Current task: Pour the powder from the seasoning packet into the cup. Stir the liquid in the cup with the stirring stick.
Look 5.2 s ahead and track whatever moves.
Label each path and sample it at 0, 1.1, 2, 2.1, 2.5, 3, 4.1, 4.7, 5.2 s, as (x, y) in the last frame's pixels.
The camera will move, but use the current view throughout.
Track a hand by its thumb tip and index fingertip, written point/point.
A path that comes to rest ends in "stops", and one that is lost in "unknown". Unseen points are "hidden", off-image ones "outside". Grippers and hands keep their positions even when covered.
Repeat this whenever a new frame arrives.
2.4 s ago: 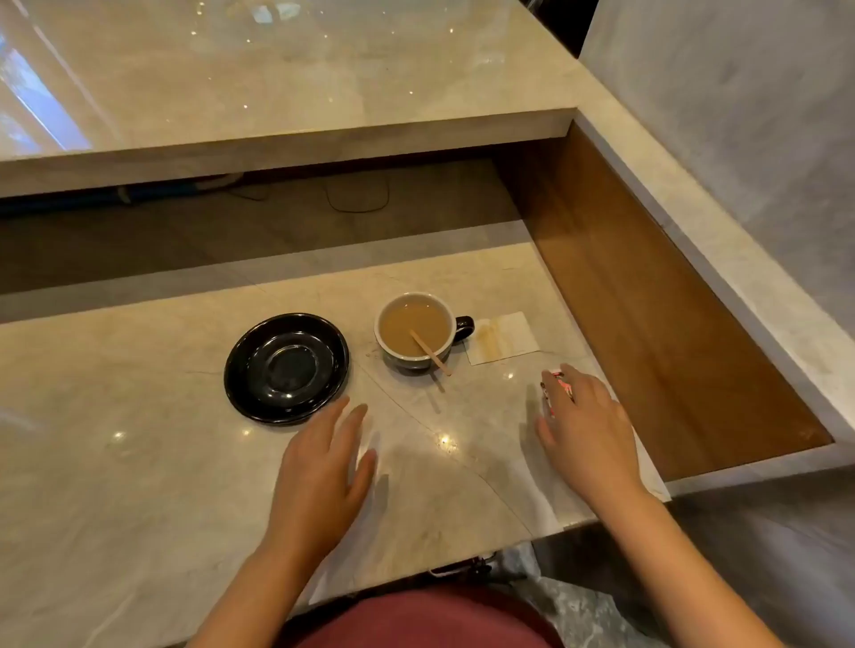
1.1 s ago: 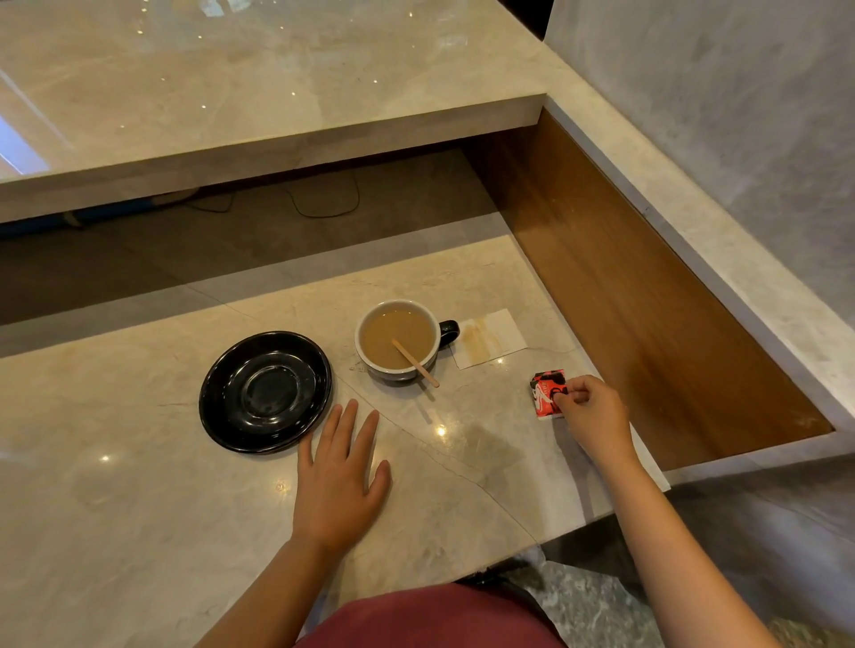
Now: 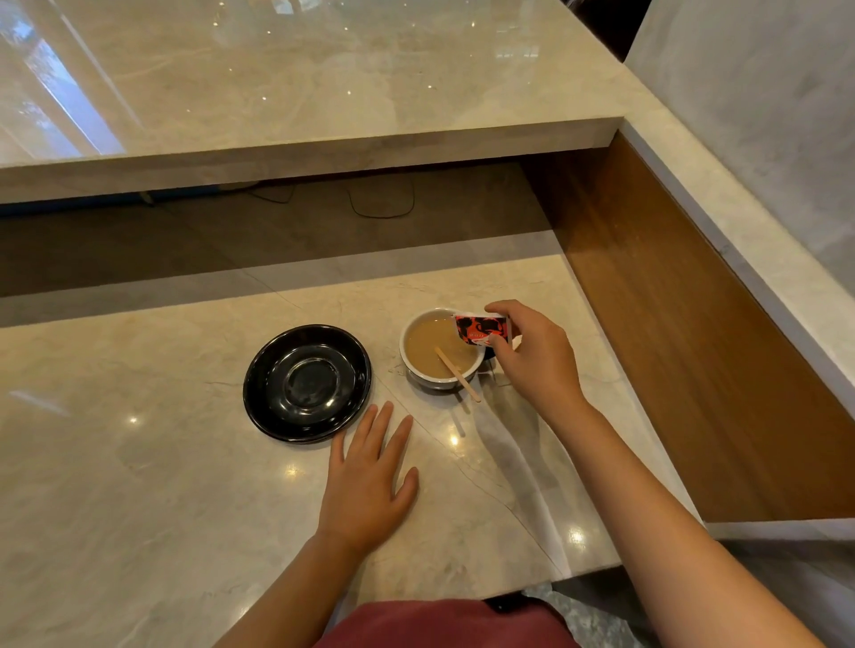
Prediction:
red and black seasoning packet: (481, 329) (467, 328) (579, 352) (589, 364) (596, 404) stops
wooden stirring stick: (458, 374) (458, 374) (458, 374) (458, 374) (458, 374) (458, 374) (448, 363) (493, 345) (465, 330)
right hand: (493, 333)/(488, 305) (487, 322)/(477, 308) (585, 364)/(583, 361) (600, 379)/(590, 377) (612, 406)/(607, 405) (581, 431)/(574, 404) (459, 359)/(455, 350) (511, 338)/(498, 339) (488, 325)/(473, 322)

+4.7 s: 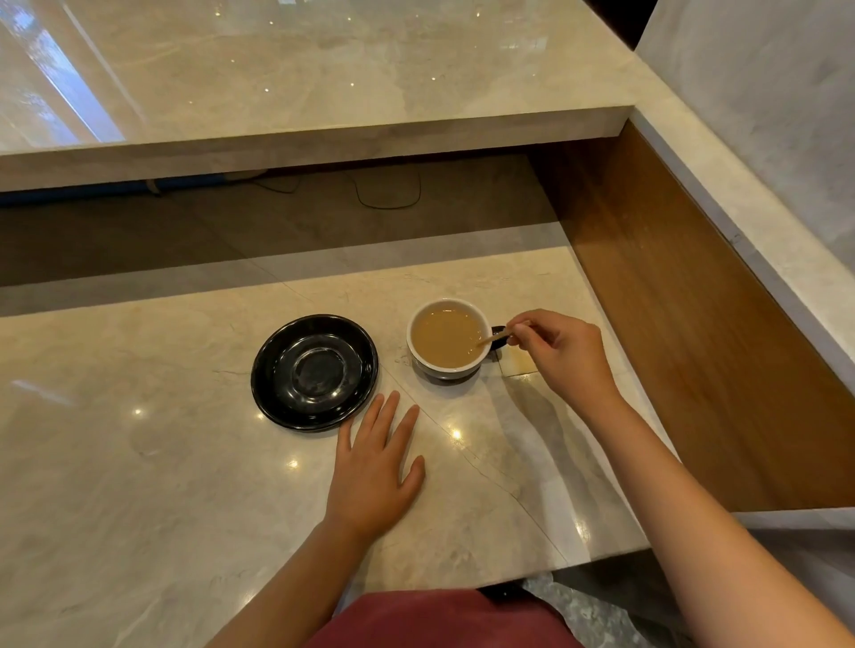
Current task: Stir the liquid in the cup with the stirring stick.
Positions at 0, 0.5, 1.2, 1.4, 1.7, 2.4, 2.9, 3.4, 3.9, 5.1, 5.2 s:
wooden stirring stick: (500, 335) (472, 321) (465, 346) (448, 330) (473, 315) (471, 342) (498, 326) (471, 345) (494, 330) (579, 342) (580, 343)
right hand: (518, 328)/(505, 329) (495, 315)/(481, 312) (479, 334)/(467, 333) (465, 320)/(454, 315) (487, 307)/(479, 306) (497, 325)/(483, 327) (520, 320)/(506, 323) (492, 333)/(476, 335) (514, 327)/(501, 329) (639, 345)/(622, 333) (617, 351)/(606, 334)

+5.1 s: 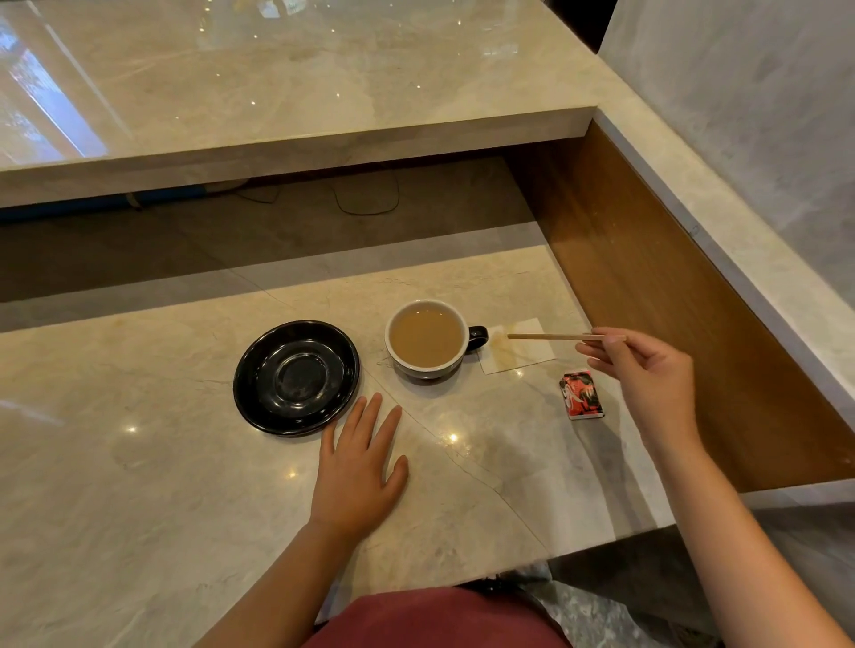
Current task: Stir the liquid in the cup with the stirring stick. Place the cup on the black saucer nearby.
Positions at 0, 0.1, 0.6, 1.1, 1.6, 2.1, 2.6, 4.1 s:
wooden stirring stick: (553, 337) (554, 337) (524, 362) (525, 374) stops
black cup with white rim: (427, 339) (427, 339) (427, 339) (427, 339) (427, 339) (424, 341) (424, 347) (282, 366)
left hand: (404, 453)/(395, 405) (404, 453)/(394, 405) (403, 452)/(393, 405) (403, 452)/(394, 405) (405, 452)/(395, 404) (393, 469)/(387, 415) (388, 476)/(383, 419) (385, 477)/(379, 420)
right hand: (608, 337)/(592, 326) (588, 344)/(577, 328) (549, 406)/(540, 390) (540, 435)/(535, 417) (462, 388)/(460, 326) (418, 382)/(397, 300) (411, 387)/(395, 311) (271, 405)/(249, 330)

